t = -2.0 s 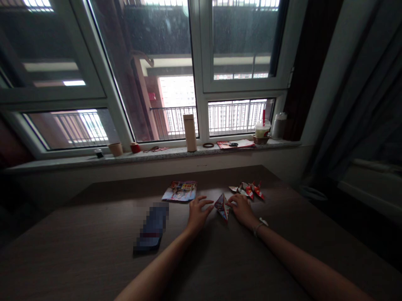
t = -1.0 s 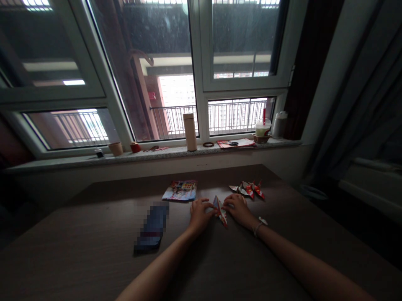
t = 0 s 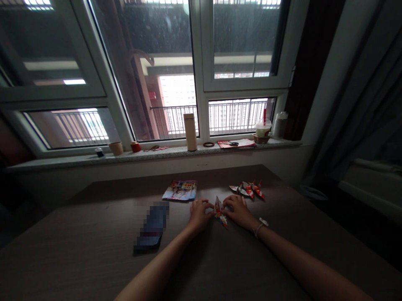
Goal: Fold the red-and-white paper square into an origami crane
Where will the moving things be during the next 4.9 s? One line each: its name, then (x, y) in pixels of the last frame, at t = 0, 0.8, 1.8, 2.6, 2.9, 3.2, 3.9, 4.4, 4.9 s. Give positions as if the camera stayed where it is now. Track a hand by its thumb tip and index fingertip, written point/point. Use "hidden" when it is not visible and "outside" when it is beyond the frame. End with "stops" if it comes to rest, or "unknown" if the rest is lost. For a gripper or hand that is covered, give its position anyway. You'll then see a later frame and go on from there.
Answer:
right hand: (221, 211)/(222, 209) (217, 212)/(223, 209) (224, 229)/(222, 210) (223, 209)/(223, 210) stops

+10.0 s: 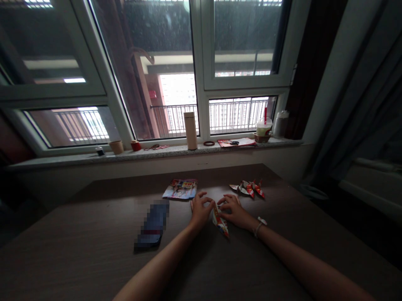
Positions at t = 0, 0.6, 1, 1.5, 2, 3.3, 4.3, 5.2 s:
red-and-white folded origami paper: (220, 220) (219, 213) (220, 213) (220, 214) (220, 214) (220, 215) (219, 214) (219, 212)
left hand: (213, 202)/(214, 203) (214, 206)/(214, 205) (214, 210)/(215, 208) (214, 210)/(212, 211) (215, 212)/(214, 210) (216, 211)/(216, 209) (220, 219)/(216, 209) (221, 223)/(215, 206)
right hand: (218, 215)/(218, 214) (220, 210)/(220, 208) (223, 208)/(222, 209) (225, 211)/(223, 211) (222, 209)/(223, 210) (222, 209)/(221, 209) (222, 214)/(221, 210) (220, 215)/(220, 208)

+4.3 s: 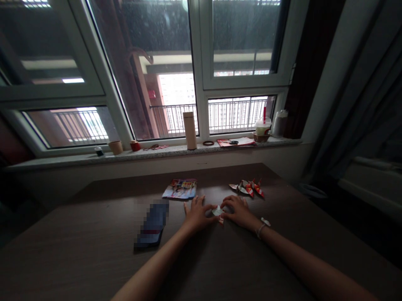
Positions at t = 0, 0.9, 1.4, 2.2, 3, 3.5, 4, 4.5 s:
left hand: (219, 219)/(216, 208) (221, 222)/(215, 205) (217, 215)/(213, 207) (214, 208)/(214, 206) stops
right hand: (222, 214)/(221, 209) (219, 214)/(220, 207) (221, 223)/(220, 207) (224, 205)/(222, 206) (220, 206)/(220, 206) (220, 205)/(220, 206) (223, 205)/(220, 206) (223, 206)/(221, 206)

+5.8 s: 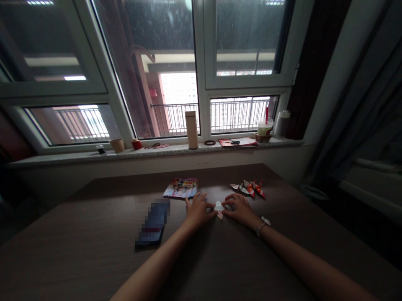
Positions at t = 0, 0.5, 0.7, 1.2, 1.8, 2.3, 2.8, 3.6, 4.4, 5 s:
left hand: (217, 212)/(215, 207) (223, 223)/(215, 206) (223, 225)/(216, 206) (217, 217)/(214, 206) (217, 216)/(215, 206) (215, 212)/(215, 207) (213, 208)/(213, 208) (216, 209)/(215, 206) stops
right hand: (223, 210)/(222, 205) (222, 212)/(222, 205) (223, 212)/(222, 205) (221, 220)/(222, 205) (226, 208)/(222, 206) (225, 208)/(223, 207) (225, 204)/(224, 206) (224, 204)/(226, 205) (225, 207)/(222, 208) (224, 208)/(220, 209)

